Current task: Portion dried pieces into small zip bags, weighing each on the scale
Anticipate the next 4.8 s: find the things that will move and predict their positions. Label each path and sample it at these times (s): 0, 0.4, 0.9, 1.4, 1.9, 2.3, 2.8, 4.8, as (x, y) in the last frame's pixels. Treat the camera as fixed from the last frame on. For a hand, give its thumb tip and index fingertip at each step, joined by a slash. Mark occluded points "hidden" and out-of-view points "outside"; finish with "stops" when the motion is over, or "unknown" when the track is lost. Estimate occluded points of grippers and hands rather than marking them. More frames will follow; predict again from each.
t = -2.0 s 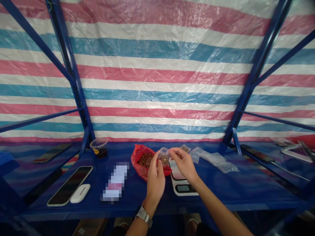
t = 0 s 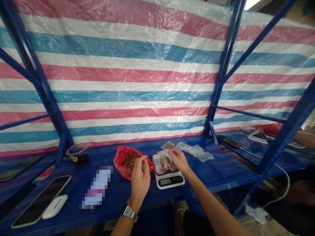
small clear zip bag of dried pieces: (165, 161) (153, 161) (151, 164) (150, 166) (150, 167) (149, 167) (149, 167) (155, 147)
left hand: (147, 160)/(148, 156) (150, 157)/(153, 160) (148, 159)/(150, 156) (148, 159)/(150, 158) (147, 158)/(148, 160) (143, 159)/(146, 160) (144, 159)/(144, 161) (140, 165)/(146, 166)
right hand: (169, 151)/(167, 154) (155, 152)/(156, 154) (152, 154)/(152, 158) (150, 157)/(149, 159) (149, 159)/(149, 160) (149, 159)/(148, 160) (149, 158)/(147, 160) (179, 149)/(179, 150)

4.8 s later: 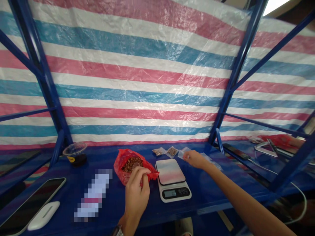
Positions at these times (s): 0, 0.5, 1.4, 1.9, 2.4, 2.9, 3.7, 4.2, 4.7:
small clear zip bag of dried pieces: (184, 153) (163, 177) (133, 173) (128, 174) (124, 175) (125, 174) (128, 174) (123, 172) (122, 175)
small clear plastic scoop cup: (136, 166) (136, 166) (135, 166) (135, 167) (132, 163) (135, 163) (129, 168) (133, 162) (134, 168)
left hand: (144, 174)/(151, 175) (165, 184)/(163, 167) (137, 171)/(134, 165) unknown
right hand: (185, 157)/(185, 158) (165, 180)/(167, 183) (178, 147)/(174, 147) (135, 169)/(132, 165) (135, 166)/(128, 161) (136, 168)/(130, 158) (140, 169)/(120, 162) (139, 162)/(129, 159) (140, 171)/(131, 169)

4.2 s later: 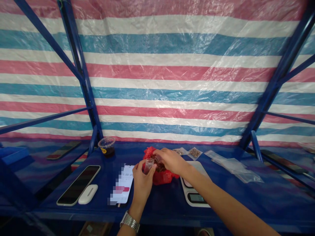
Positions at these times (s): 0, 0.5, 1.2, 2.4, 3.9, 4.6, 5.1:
small clear zip bag of dried pieces: (148, 167) (148, 169) hidden (155, 174) (153, 172) (150, 168) (152, 171)
small clear plastic scoop cup: (157, 159) (158, 165) (160, 168) (159, 168) (160, 164) (161, 159) (156, 165)
right hand: (163, 160)/(153, 155) (164, 168)/(154, 165) (168, 170)/(157, 168) (166, 170)/(152, 162) (163, 168)/(155, 160) (164, 162)/(161, 151) (162, 165)/(150, 159)

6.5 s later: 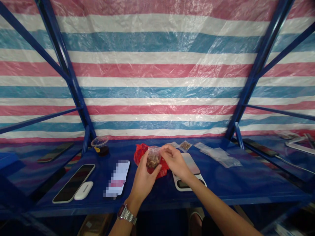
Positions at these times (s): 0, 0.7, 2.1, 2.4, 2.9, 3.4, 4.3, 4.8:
small clear zip bag of dried pieces: (154, 157) (187, 162) (190, 164) (190, 165) (188, 163) (174, 160) (162, 159) (154, 163)
left hand: (158, 164)/(149, 150) (161, 164)/(163, 157) (176, 167)/(178, 171) (174, 167)/(177, 169) (173, 167)/(177, 168) (171, 162)/(168, 156) (166, 163)/(164, 161) (154, 161)/(155, 161)
right hand: (159, 152)/(160, 154) (190, 153)/(189, 154) (195, 149)/(191, 152) (191, 151)/(187, 150) (189, 155)/(187, 154) (174, 154)/(172, 148) (163, 152)/(162, 151) (152, 155)/(149, 154)

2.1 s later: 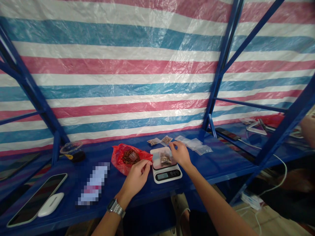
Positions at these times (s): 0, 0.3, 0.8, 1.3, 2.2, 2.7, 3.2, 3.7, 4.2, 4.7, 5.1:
small clear zip bag of dried pieces: (165, 158) (165, 158) (164, 157) (145, 156) (136, 158) (131, 162) (133, 162) (134, 159) (142, 155) (162, 158) (162, 158)
left hand: (151, 163)/(154, 166) (149, 163)/(153, 165) (149, 163)/(153, 164) (146, 159)/(145, 153) (140, 160)/(141, 159) (131, 160)/(134, 160) (132, 162)/(136, 159) (133, 159)/(133, 159) (142, 163)/(136, 150) (144, 164)/(142, 153) (146, 166)/(147, 158)
right hand: (171, 143)/(169, 146) (168, 145)/(165, 145) (167, 149)/(166, 149) (147, 151)/(147, 145) (138, 150)/(138, 149) (131, 154)/(128, 154) (131, 155)/(128, 155) (133, 152)/(132, 148) (146, 147)/(146, 150) (170, 145)/(170, 144) (176, 144)/(173, 146)

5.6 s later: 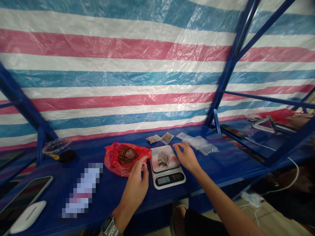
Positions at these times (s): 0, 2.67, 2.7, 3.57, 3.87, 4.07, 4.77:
small clear zip bag of dried pieces: (163, 159) (114, 172) (114, 172) (116, 171) (108, 173) (108, 169) (161, 158)
small clear plastic scoop cup: (129, 154) (128, 155) (129, 154) (124, 161) (125, 157) stops
right hand: (175, 145)/(172, 147) (127, 159)/(121, 157) (126, 158)/(121, 156) (123, 162)/(113, 159) (118, 164)/(115, 156) (113, 173)/(112, 173) (171, 147)/(169, 146)

